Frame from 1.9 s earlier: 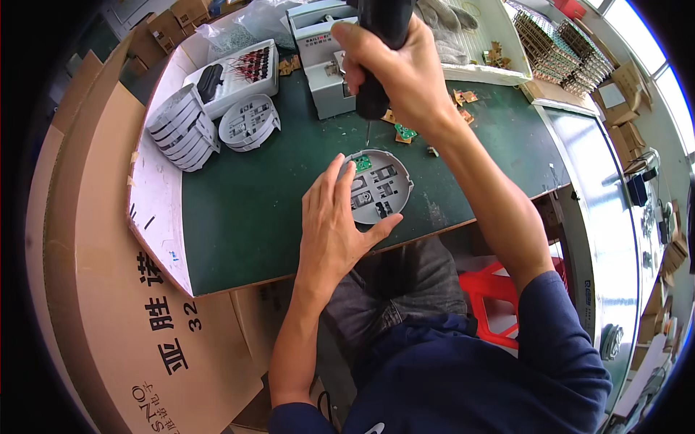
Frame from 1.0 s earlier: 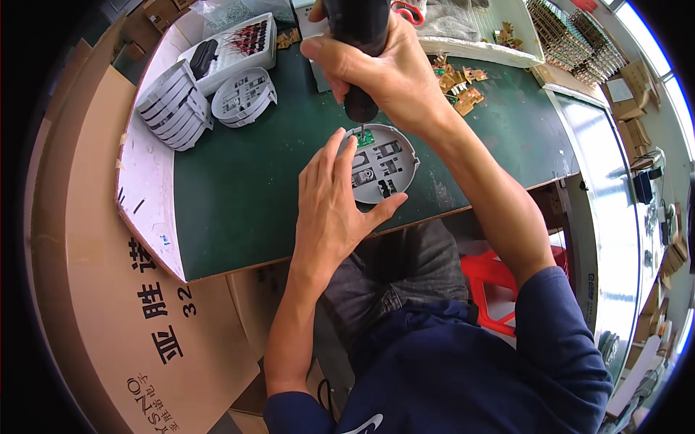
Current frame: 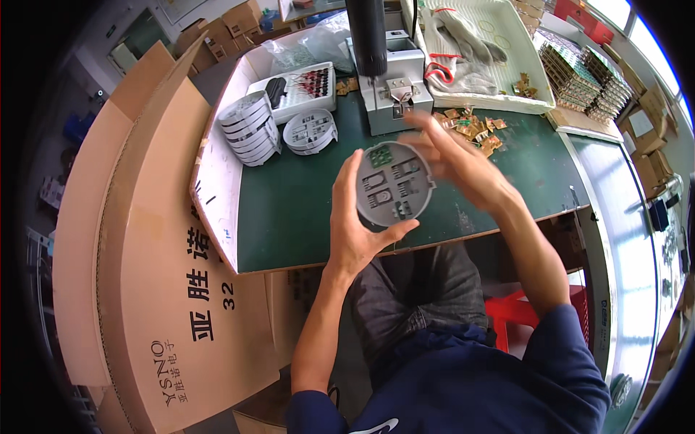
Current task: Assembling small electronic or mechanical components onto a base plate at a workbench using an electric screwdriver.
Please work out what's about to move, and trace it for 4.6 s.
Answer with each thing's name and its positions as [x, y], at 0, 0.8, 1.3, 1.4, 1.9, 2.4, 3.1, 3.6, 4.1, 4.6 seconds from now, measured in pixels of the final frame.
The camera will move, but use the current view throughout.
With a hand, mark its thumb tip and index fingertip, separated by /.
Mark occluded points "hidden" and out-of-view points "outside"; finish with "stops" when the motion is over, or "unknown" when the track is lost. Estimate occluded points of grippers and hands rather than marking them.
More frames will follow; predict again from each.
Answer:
round gray plastic base plate: [392, 183] [546, 169] [551, 173] stops
round gray plastic base plate: [309, 129] [311, 129] [322, 162] [321, 180] [352, 191] [362, 192] [407, 189] stops
small green and tan circuit board: hidden [463, 164] [470, 162] [479, 155] [480, 142] [484, 143] [476, 147] [435, 184] [432, 190] [434, 168]
left hand: [419, 224]/[360, 153] [331, 130]/[304, 110] [328, 160]/[318, 139] [294, 165]/[332, 152] [305, 167]/[366, 158] [324, 171]/[375, 162] [432, 202]/[403, 161] [438, 187]/[428, 168] [423, 197]/[418, 184] [422, 206]/[394, 165]
right hand: [425, 125]/[412, 111] [531, 175]/[539, 141] [469, 172]/[471, 149] [473, 169]/[474, 148] [489, 148]/[482, 135] [491, 148]/[482, 135] [476, 159]/[473, 136] [440, 199]/[429, 171] [435, 202]/[429, 177] [443, 185]/[434, 162]

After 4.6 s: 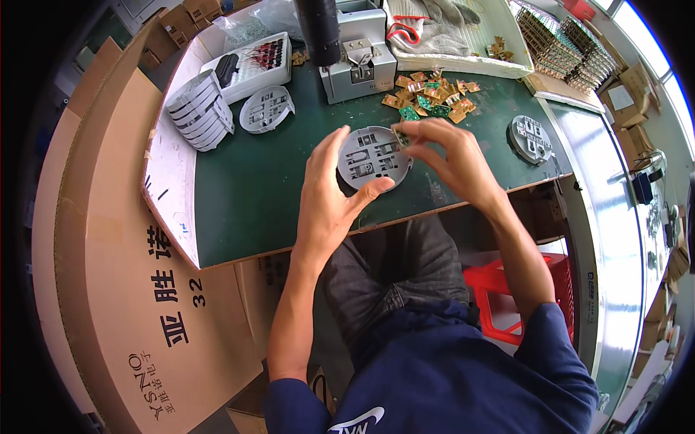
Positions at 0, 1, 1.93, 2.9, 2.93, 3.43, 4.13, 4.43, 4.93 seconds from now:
black electric screwdriver: [317, 26] [317, 26] [362, 2] [377, 41] [376, 41] [357, 50] [350, 17] outside outside
round gray plastic base plate: [374, 158] [376, 163] [376, 160] [376, 157] [376, 158] [373, 160] [370, 164] [337, 164] [482, 104]
small green and tan circuit board: [400, 137] [369, 141] [367, 141] [367, 141] [367, 141] [367, 141] [367, 141] [337, 132] [441, 97]
left hand: [388, 179]/[353, 136] [402, 185]/[357, 140] stops
right hand: [410, 154]/[399, 129] [390, 151]/[374, 135] outside [337, 45]/[354, 43] [337, 45]/[354, 43] [318, 65]/[324, 39] [310, 36]/[314, 24] [350, 65]/[337, 54] [480, 106]/[429, 91]

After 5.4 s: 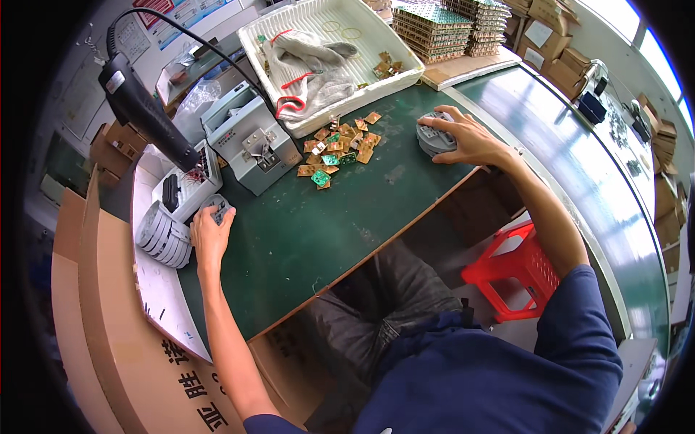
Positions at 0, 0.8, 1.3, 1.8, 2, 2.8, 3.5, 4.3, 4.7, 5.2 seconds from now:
round gray plastic base plate: [434, 144] [535, 147] hidden hidden hidden hidden hidden hidden hidden hidden
round gray plastic base plate: [437, 131] [535, 174] stops
round gray plastic base plate: [215, 210] [219, 219] [231, 285] [257, 266] [299, 232] [301, 228] [314, 222] [317, 219] [313, 222] [312, 227]
small green and tan circuit board: hidden hidden [342, 147] [371, 169] [349, 171] [318, 219] [302, 203] [306, 204] [303, 206] [300, 208]
left hand: [234, 212]/[214, 210] [231, 217]/[209, 211] [187, 278]/[232, 253] [244, 267]/[262, 240] [334, 236]/[280, 211] [312, 230]/[304, 225] [344, 234]/[286, 206] [342, 234]/[296, 210] [340, 237]/[295, 212] [336, 243]/[286, 211]
right hand: [442, 162]/[422, 122] [425, 137]/[409, 116] [362, 154]/[344, 140] [377, 175]/[366, 157] [357, 180]/[349, 164] [326, 226]/[312, 213] [312, 204]/[298, 193] [337, 198]/[310, 199] [339, 206]/[312, 201] [328, 208]/[308, 204]

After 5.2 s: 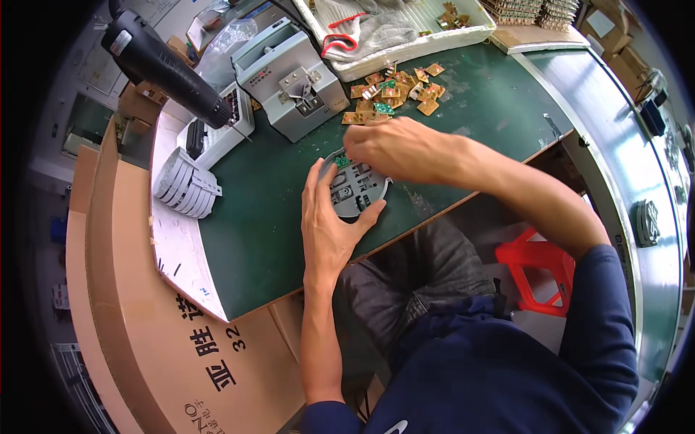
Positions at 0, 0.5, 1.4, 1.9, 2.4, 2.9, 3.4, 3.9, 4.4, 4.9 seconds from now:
round gray plastic base plate: [354, 183] [354, 188] [330, 193] [330, 193] [330, 193] [348, 188] [356, 182] stops
small green and tan circuit board: [342, 161] [341, 173] [339, 200] [364, 190] [365, 193] [348, 151] [348, 157] [345, 162] stops
left hand: [380, 205]/[326, 163] [377, 212]/[308, 152] [327, 205]/[325, 189] [350, 210]/[343, 199] [353, 212]/[343, 203] [379, 196]/[316, 162] [392, 193]/[324, 161] [390, 193]/[332, 163] stops
right hand: [375, 165]/[351, 157] [362, 158]/[336, 162] [355, 215]/[328, 186] [370, 197]/[347, 176] [371, 199]/[348, 183] [361, 159]/[346, 137] [357, 162]/[346, 147] [369, 167]/[353, 152] [388, 171]/[360, 157] [395, 169]/[362, 160]

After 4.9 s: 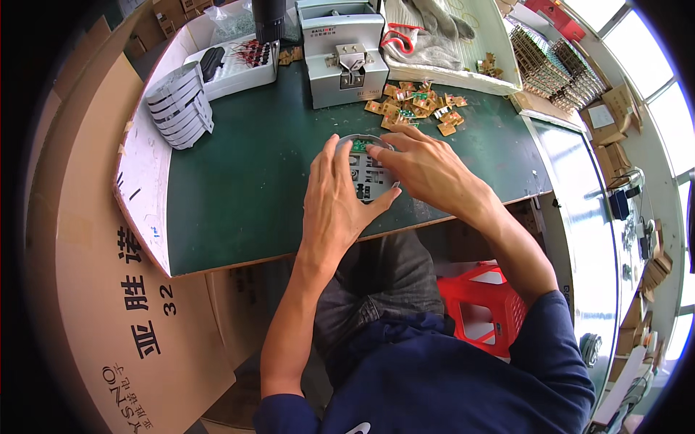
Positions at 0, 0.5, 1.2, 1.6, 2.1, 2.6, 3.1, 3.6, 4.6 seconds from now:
black electric screwdriver: [268, 18] [268, 18] [369, 11] [364, 20] [391, 47] [383, 52] [385, 41] outside outside
round gray plastic base plate: [365, 168] [363, 169] [362, 169] [365, 169] [366, 169] [364, 169] [364, 168] [345, 169] [488, 151]
round gray plastic base plate: hidden hidden hidden hidden hidden hidden hidden [164, 77] [179, 85]
small green and tan circuit board: [359, 146] [365, 146] [365, 146] [365, 146] [365, 146] [365, 146] [365, 146] [343, 135] hidden
left hand: [392, 191]/[350, 146] [392, 189]/[347, 144] [393, 191]/[348, 148] [391, 191]/[348, 149] [391, 190]/[350, 148] [391, 191]/[349, 148] [389, 188]/[348, 146] [386, 200]/[306, 128] [186, 85]/[165, 71]
right hand: [402, 171]/[376, 150] [361, 90]/[357, 53] outside outside [349, 37]/[348, 18] [334, 55]/[341, 50] [326, 52]/[341, 46] [392, 60]/[370, 54] [460, 178]/[490, 117]

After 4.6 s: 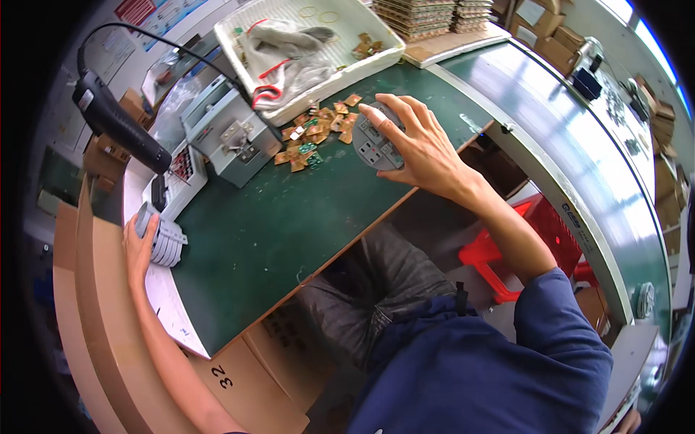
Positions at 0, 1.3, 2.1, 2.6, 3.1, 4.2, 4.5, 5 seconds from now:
round gray plastic base plate: [380, 136] [402, 123] stops
round gray plastic base plate: [147, 222] [233, 270] [224, 262] [229, 257] [331, 296] hidden hidden hidden
round gray plastic base plate: hidden [143, 231] [143, 231] [143, 231] [143, 231] [148, 228] [137, 219] [228, 246]
small green and tan circuit board: hidden [337, 142] [335, 149] [334, 152] [305, 148] [320, 162] stops
left hand: [151, 219]/[132, 215] [271, 268]/[226, 242] [197, 269]/[241, 225] [202, 262]/[242, 225] [286, 294]/[334, 276] [152, 224]/[133, 224] [147, 219]/[130, 213] [180, 251]/[225, 222]
right hand: [383, 170]/[358, 107] [339, 148]/[334, 138] [335, 153]/[324, 138] [336, 155]/[330, 145] [312, 157]/[312, 145] [329, 173]/[323, 159] stops

